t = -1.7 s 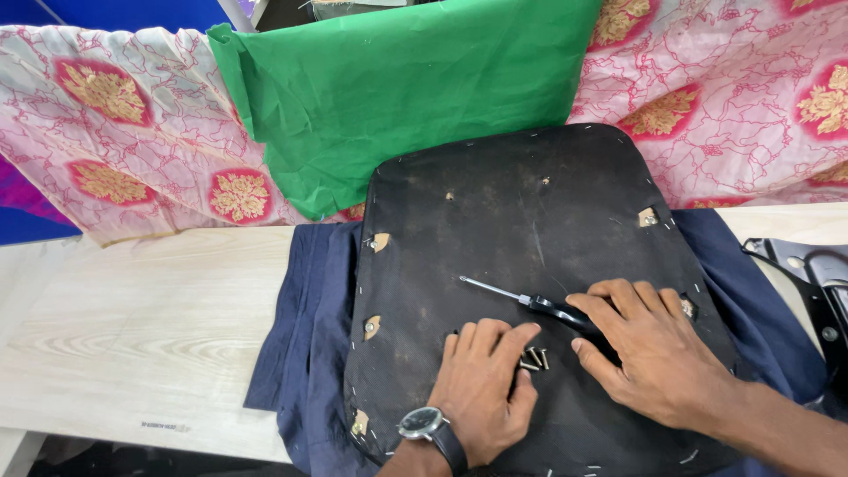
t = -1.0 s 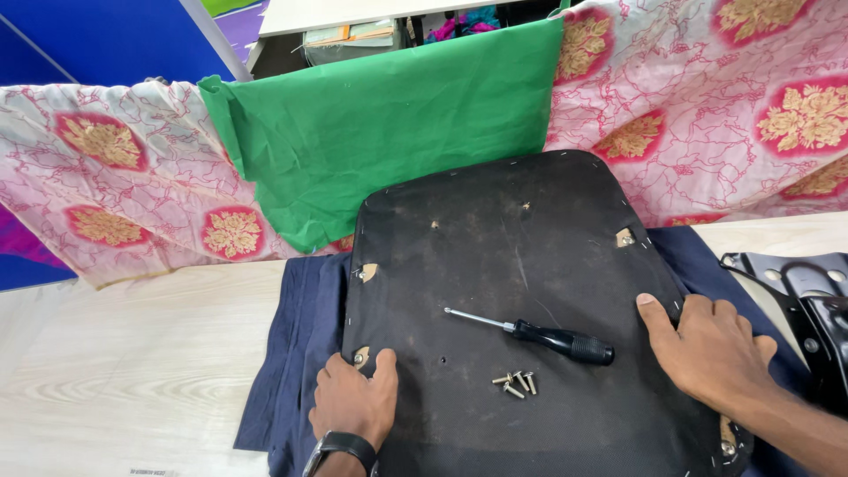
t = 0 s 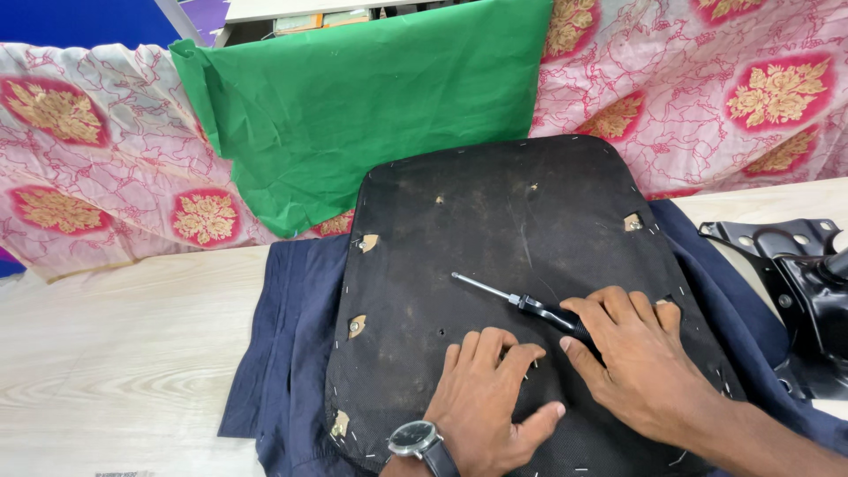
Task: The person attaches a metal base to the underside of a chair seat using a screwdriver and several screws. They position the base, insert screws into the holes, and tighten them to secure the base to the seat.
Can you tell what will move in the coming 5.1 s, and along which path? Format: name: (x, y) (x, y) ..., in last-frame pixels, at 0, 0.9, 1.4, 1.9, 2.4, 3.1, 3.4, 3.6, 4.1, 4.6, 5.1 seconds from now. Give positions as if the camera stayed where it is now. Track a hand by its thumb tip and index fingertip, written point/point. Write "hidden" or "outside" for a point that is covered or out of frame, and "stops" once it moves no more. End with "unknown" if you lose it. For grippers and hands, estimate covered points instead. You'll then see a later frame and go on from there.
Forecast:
black-handled screwdriver: (535, 307) (523, 348) (526, 373) (536, 380) (554, 385) stops
chair base with metal mounting plate and column: (806, 291) (806, 291) (806, 291) (806, 291) (806, 291) (806, 291) (806, 291) outside outside outside outside
bunch of silver screws: (533, 366) (523, 394) (514, 412) (504, 405) stops
left hand: (551, 414)/(535, 353) (535, 413)/(530, 376) (518, 435)/(524, 396) (546, 406)/(535, 355) (703, 339)/(682, 295) outside outside outside outside outside outside
right hand: (569, 350)/(562, 297) (565, 398)/(553, 341) (576, 410)/(567, 366) (594, 393)/(594, 345) (736, 311)/(758, 272) outside outside outside outside outside outside

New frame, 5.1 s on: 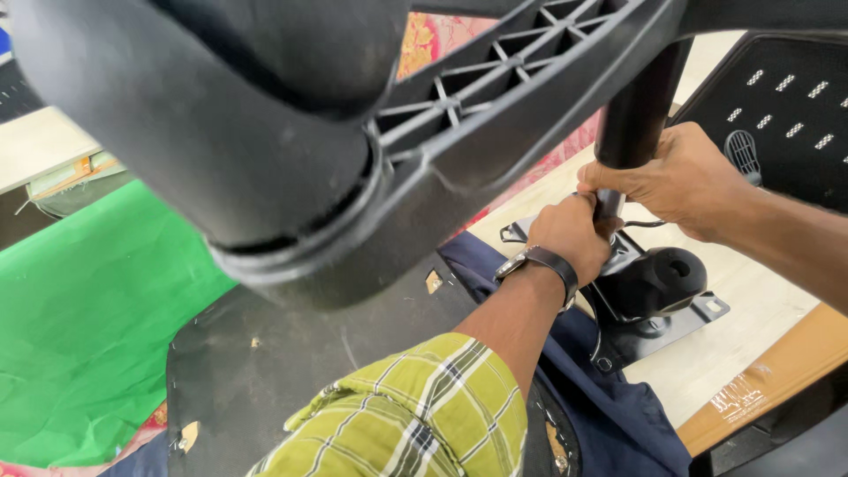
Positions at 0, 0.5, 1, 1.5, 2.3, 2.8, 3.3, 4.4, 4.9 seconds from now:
chair base with metal mounting plate and column: (620, 265) (597, 236) (525, 261) (418, 293) (358, 318) (346, 322) (349, 322) (360, 319) (355, 318)
left hand: (620, 223)/(598, 219) (594, 181)/(574, 170) (495, 216)/(480, 214) (360, 273)/(352, 271) (293, 317)/(287, 306) (237, 416)/(234, 402) (262, 466)/(261, 441) outside/(271, 458) outside/(273, 454)
right hand: (587, 178)/(593, 181) (558, 119)/(567, 117) (446, 154)/(453, 154) (293, 225)/(306, 224) (207, 286)/(259, 296) (216, 299)/(243, 287) (261, 348)/(320, 325) (363, 387)/(373, 379) (359, 386)/(373, 380)

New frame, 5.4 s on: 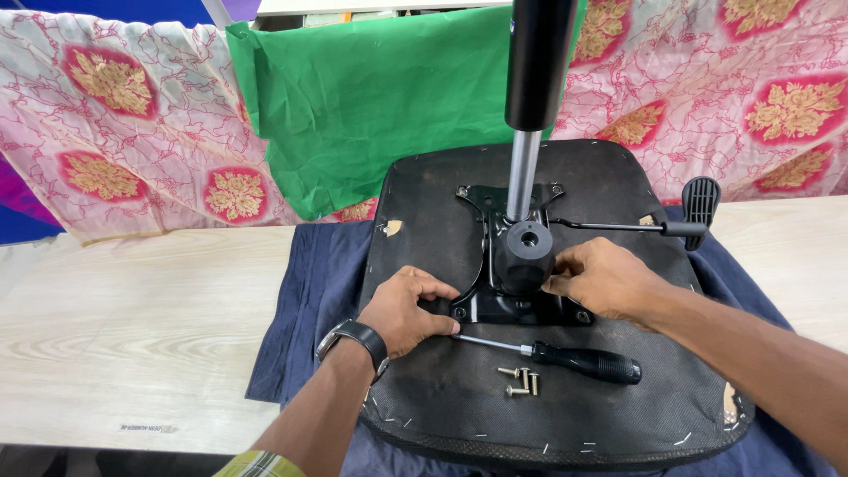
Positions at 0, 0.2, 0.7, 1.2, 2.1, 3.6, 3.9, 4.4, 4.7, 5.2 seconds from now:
right hand: (543, 286)/(550, 286) (545, 289)/(552, 289) (548, 296)/(547, 279) (560, 289)/(551, 271) (557, 290)/(545, 273) (559, 282)/(551, 266) (555, 289)/(552, 272) (576, 245)/(558, 236) (563, 215)/(562, 244) (566, 214)/(555, 243)

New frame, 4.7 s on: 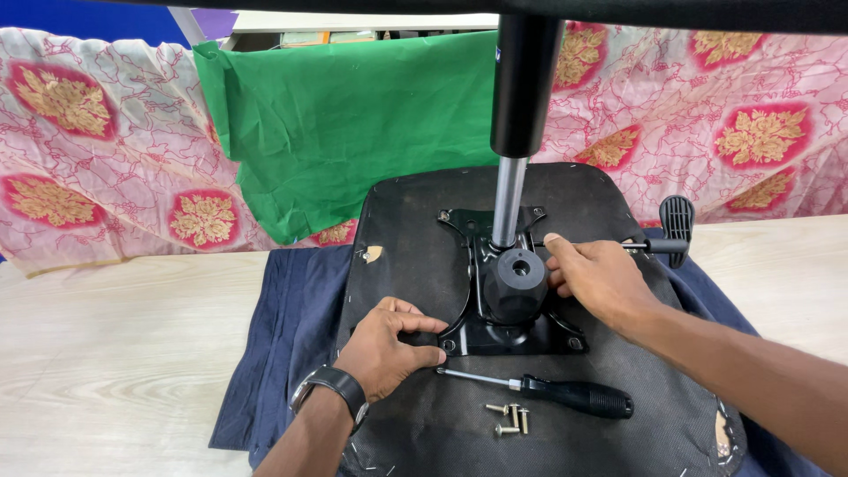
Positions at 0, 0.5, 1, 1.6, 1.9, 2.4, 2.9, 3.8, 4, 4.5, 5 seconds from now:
right hand: (554, 242)/(553, 271) (557, 241)/(545, 269) (558, 250)/(546, 275) (566, 323)/(566, 319) (559, 322)/(567, 323) (561, 317)/(568, 321) (565, 319)/(562, 319) (560, 322)/(562, 320) (560, 321)/(563, 322) (559, 319)/(561, 321) (552, 313)/(559, 324)

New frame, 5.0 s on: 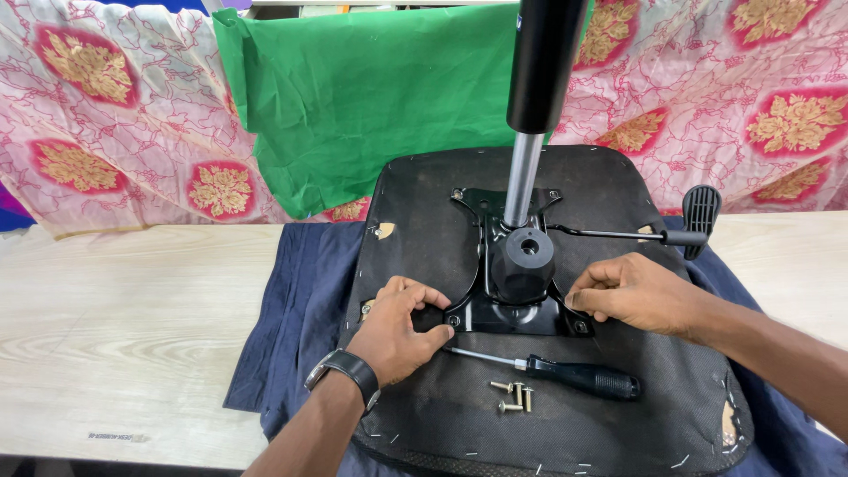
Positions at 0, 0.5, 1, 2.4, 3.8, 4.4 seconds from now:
right hand: (565, 300)/(572, 312) (567, 295)/(575, 310) (583, 265)/(588, 248) (582, 263)/(577, 278) (568, 305)/(570, 304) (569, 308)/(578, 308)

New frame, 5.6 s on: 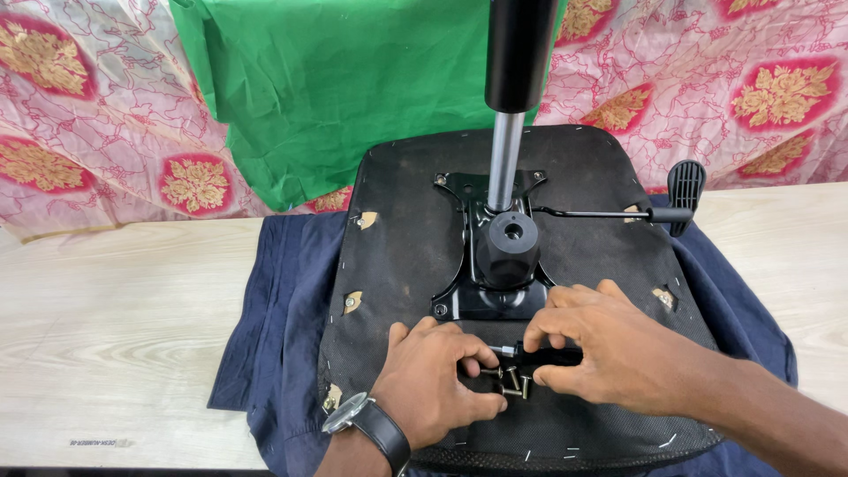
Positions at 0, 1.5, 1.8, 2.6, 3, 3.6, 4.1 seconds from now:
black-handled screwdriver: (530, 355) (508, 349) (520, 350) (514, 313) (520, 312) stops
single silver screw: (492, 372) (486, 316) (465, 308) (439, 305) (441, 303) hidden hidden
left hand: (497, 412)/(489, 375) (485, 335)/(485, 321) (465, 320)/(462, 310) (441, 313)/(439, 295) (453, 315)/(441, 293) (461, 309)/(440, 306) (452, 308)/(448, 296)
right hand: (543, 386)/(534, 356) (490, 321)/(498, 329) (495, 326)/(500, 325) (512, 316)/(523, 311) (518, 313)/(531, 309) stops

